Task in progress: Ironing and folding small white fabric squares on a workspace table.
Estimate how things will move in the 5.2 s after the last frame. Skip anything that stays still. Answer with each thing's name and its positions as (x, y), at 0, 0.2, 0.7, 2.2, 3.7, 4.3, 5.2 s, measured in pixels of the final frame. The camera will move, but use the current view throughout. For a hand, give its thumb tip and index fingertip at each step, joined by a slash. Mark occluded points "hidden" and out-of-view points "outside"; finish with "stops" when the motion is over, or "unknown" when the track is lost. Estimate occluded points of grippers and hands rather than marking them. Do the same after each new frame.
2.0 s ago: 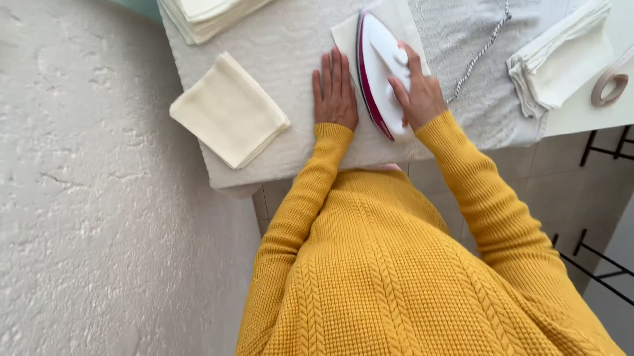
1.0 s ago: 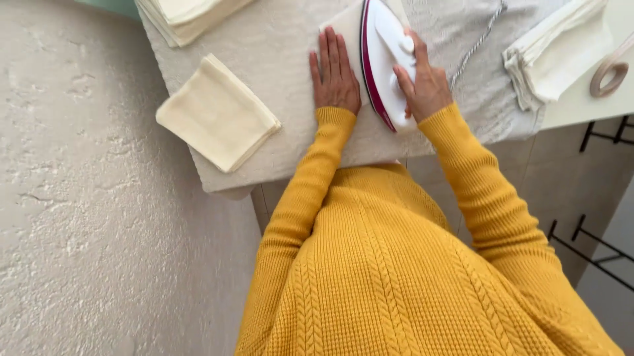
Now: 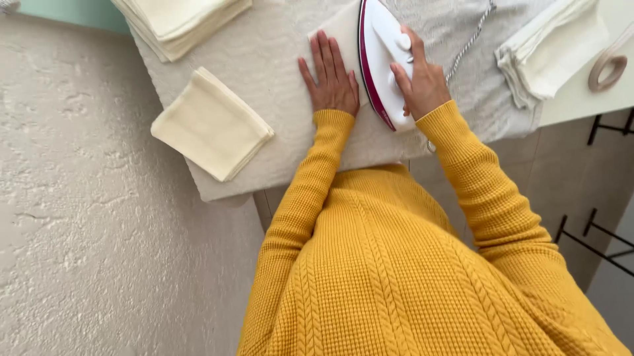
white and magenta iron: (387, 62) (389, 65) (397, 66) (412, 58) (391, 20) (399, 30) (388, 30)
left hand: (352, 67)/(327, 34) (352, 68)/(328, 37) (350, 67)/(328, 33) (347, 63)/(326, 29) (345, 56)/(324, 23) (342, 58)/(323, 22) (353, 40)/(349, 8)
right hand: (391, 60)/(407, 20) (393, 60)/(409, 23) (400, 60)/(417, 22) (421, 55)/(439, 21) (397, 12)/outside (403, 9)/(416, 0) (393, 32)/outside

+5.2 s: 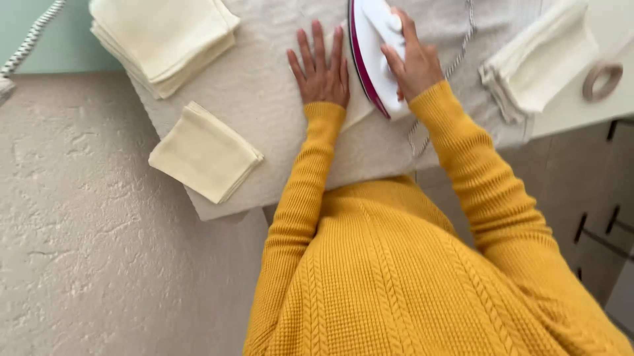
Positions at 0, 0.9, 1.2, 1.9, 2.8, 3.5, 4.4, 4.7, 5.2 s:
white and magenta iron: (378, 53) (399, 71) (408, 79) (426, 83) (443, 93) (354, 116) (338, 108) (336, 105) (343, 104)
white fabric square: (348, 74) (379, 58) (405, 53) (352, 97) (363, 129) (328, 146) stops
left hand: (348, 63)/(341, 33) (340, 63)/(331, 35) (344, 69)/(330, 37) (290, 100)/(284, 87) (343, 169)/(342, 159) (315, 142)/(296, 120) (317, 139)/(298, 116) stops
right hand: (385, 54)/(400, 14) (400, 71)/(417, 36) (409, 81)/(423, 48) (343, 80)/(340, 42) (433, 115)/(431, 111) (353, 123)/(374, 117) (335, 115)/(359, 110) (336, 113)/(359, 107) (341, 110)/(366, 107)

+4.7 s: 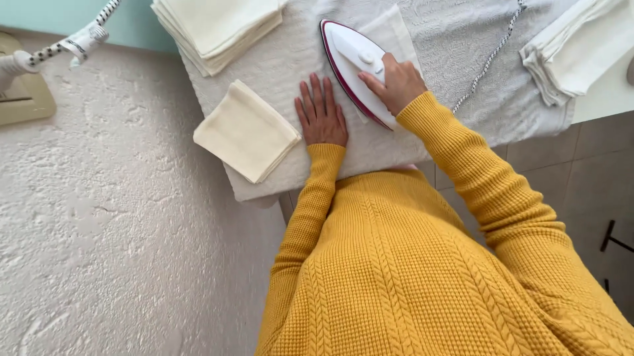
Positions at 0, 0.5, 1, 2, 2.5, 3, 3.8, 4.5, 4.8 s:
white and magenta iron: (359, 72) (365, 72) (367, 72) (379, 69) (381, 68) (375, 76) (370, 80) (345, 86) (355, 103)
left hand: (339, 107)/(326, 80) (335, 105)/(323, 79) (341, 93)/(327, 65) (341, 94)/(326, 65) (339, 93)/(324, 66) (337, 93)/(326, 66) (344, 101)/(328, 73) (335, 120)/(315, 97) (322, 122)/(298, 100)
right hand: (360, 76)/(383, 73) (366, 74)/(390, 73) (368, 73)/(389, 75) (379, 68)/(400, 71) (382, 64)/(402, 68) (377, 70)/(395, 75) (374, 72)/(388, 82) (351, 79)/(366, 79) (359, 103)/(378, 98)

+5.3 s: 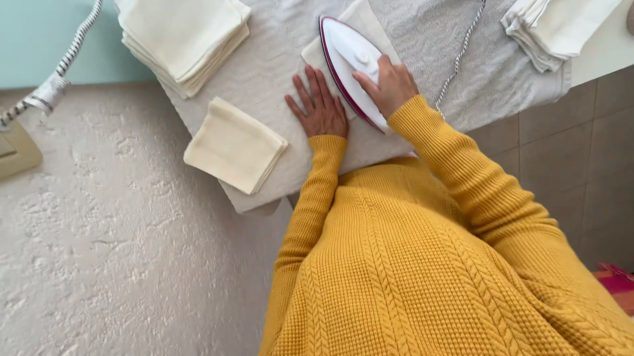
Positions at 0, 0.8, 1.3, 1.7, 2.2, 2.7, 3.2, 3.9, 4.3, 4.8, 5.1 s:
white and magenta iron: (356, 71) (369, 62) (442, 47) (493, 47) (493, 47) (493, 47) (493, 47) (493, 47) (493, 47) (493, 47) (479, 85)
white fabric square: (352, 57) (352, 57) (369, 65) (392, 95) (280, 202) (219, 169) (195, 181) (228, 232) stops
white fabric square: (183, 28) (183, 28) (183, 28) (183, 28) (183, 28) (183, 28) (126, 107) (97, 165) (230, 296) (324, 249) (329, 243)
left hand: (337, 98)/(314, 73) (339, 91)/(315, 67) (344, 75)/(317, 52) (365, 78)/(354, 72) (257, 183)/(248, 174) (207, 153)/(194, 147) (249, 140)/(208, 129) (219, 133)/(168, 125) (286, 160)/(281, 155) (340, 181)/(344, 171) (339, 144)/(323, 134)
right hand: (355, 75)/(379, 69) (368, 62)/(395, 57) (444, 34)/(464, 32) (404, 73)/(415, 10) (296, 160)/(291, 139) (227, 124)/(226, 107) (197, 72)/(189, 61) (212, 83)/(214, 80) (327, 134)/(329, 130) (444, 163)/(433, 154) (475, 104)/(489, 101)

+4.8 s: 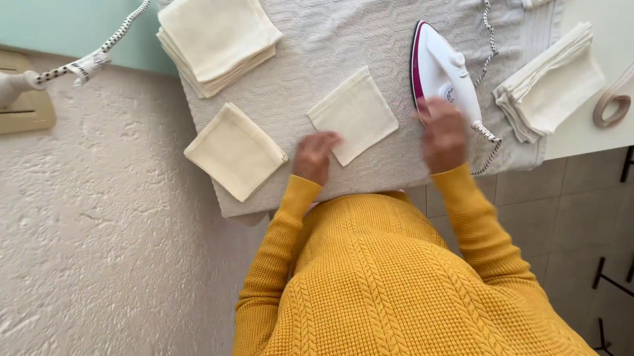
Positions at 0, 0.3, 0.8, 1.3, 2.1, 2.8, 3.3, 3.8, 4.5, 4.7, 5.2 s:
white and magenta iron: (445, 79) (445, 80) (352, 106) (345, 103) (335, 93) (336, 86) (332, 85) (335, 83) (338, 88) (343, 93) (342, 98)
white fabric square: (354, 116) (359, 111) (339, 84) stops
left hand: (325, 150)/(334, 135) (329, 114)/(316, 101) (316, 101)/(308, 87) (321, 132)/(317, 113) (321, 130)/(319, 131) (320, 127)/(321, 129) (321, 126)/(320, 129) (323, 128)/(323, 129) (323, 133)/(323, 131) (325, 130)/(323, 130) (321, 128)/(319, 129)
right hand: (428, 118)/(422, 105) (448, 81)/(455, 86) (351, 115)/(371, 114) (348, 112)/(370, 106) (341, 99)/(361, 90) (342, 93)/(363, 89) (339, 92)/(359, 87) (342, 89)/(361, 87) (344, 93)/(363, 88) (349, 100)/(368, 94) (349, 102)/(370, 101)

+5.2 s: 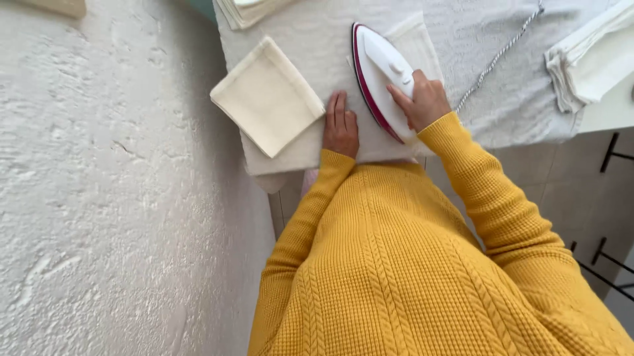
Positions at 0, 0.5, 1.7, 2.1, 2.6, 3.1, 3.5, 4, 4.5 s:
white and magenta iron: (385, 82) (381, 81) (385, 71) (379, 78) (385, 73) (384, 78) (386, 73) (391, 72) (395, 74)
left hand: (351, 114)/(349, 114) (350, 113)/(348, 116) (347, 101)/(342, 87) (353, 102)/(341, 74) (355, 101)/(341, 71) (357, 94)/(342, 63) stops

